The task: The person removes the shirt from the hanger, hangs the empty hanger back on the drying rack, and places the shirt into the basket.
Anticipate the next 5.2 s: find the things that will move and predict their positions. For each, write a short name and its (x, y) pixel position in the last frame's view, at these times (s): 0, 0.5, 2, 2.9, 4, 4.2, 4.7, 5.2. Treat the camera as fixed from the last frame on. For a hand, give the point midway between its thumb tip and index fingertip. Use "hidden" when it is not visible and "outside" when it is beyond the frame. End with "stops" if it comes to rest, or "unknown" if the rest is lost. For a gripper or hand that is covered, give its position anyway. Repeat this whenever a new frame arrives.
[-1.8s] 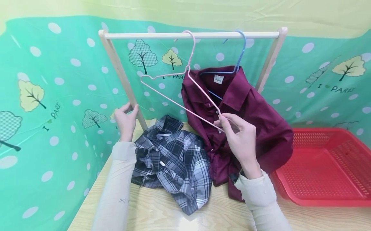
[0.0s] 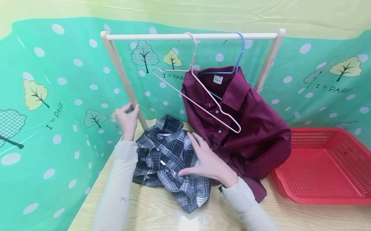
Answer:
gray plaid shirt: (173, 161) (173, 161) (168, 160) (165, 159) (173, 155) (174, 154) (180, 155) (190, 154)
right hand: (181, 152) (173, 156) (170, 165) (173, 158) (184, 149) (186, 149) (194, 147) (207, 147)

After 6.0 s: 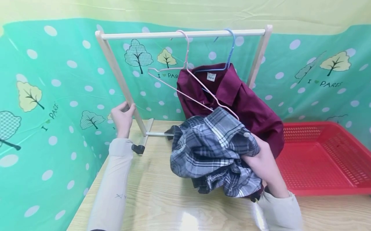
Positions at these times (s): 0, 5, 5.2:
gray plaid shirt: (216, 153) hidden (315, 154)

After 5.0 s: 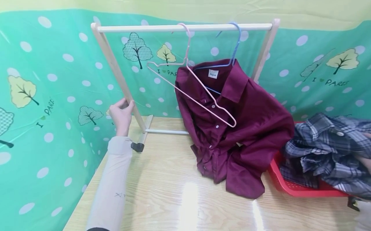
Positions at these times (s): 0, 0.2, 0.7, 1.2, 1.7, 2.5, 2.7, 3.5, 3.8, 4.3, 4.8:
gray plaid shirt: hidden (321, 157) (324, 159) (319, 161) (315, 168) stops

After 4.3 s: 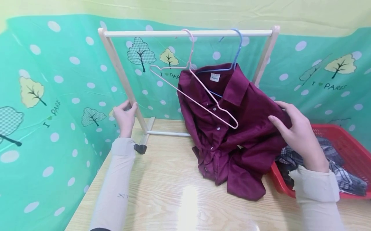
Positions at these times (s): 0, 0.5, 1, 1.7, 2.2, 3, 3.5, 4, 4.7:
maroon button-up shirt: (232, 127) (230, 127) (229, 127) (229, 124) (230, 128) (227, 134) (225, 140) (221, 145) (217, 148)
blue wire hanger: (231, 78) (229, 78) (228, 78) (233, 71) (233, 77) (231, 90) (226, 98) (218, 107) (208, 117)
right hand: (271, 110) (261, 108) (261, 107) (269, 106) (269, 112) (264, 121) (258, 126) (250, 130) (242, 137)

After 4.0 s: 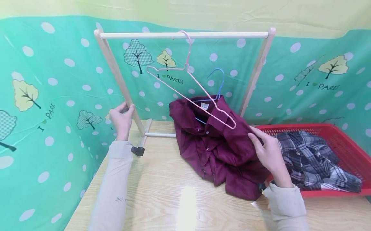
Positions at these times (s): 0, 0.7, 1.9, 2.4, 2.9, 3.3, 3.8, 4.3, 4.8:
maroon button-up shirt: (219, 146) (215, 149) (211, 153) (210, 152) (208, 152) (207, 153) (206, 154) stops
blue wire hanger: (215, 108) (206, 118) (201, 131) (200, 132) (198, 132) (197, 134) (195, 136) (193, 137) (192, 137)
left hand: (128, 102) (128, 102) (127, 101) (131, 115) (151, 135) (157, 139) (161, 144) (162, 144) (165, 141)
right hand: (248, 130) (239, 137) (235, 150) (234, 150) (234, 151) (234, 152) (233, 153) stops

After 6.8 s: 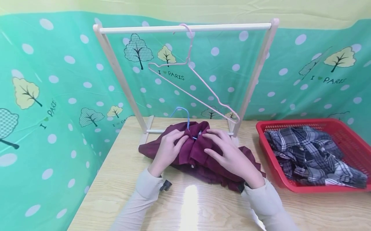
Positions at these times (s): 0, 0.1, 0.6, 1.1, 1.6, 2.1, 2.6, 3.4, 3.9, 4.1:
left hand: (186, 136) (187, 136) (189, 138) (185, 138) (182, 138) stops
right hand: (202, 144) (200, 144) (195, 146) (201, 151) (210, 153) (216, 155) (223, 157) (225, 155) (227, 152) (230, 153)

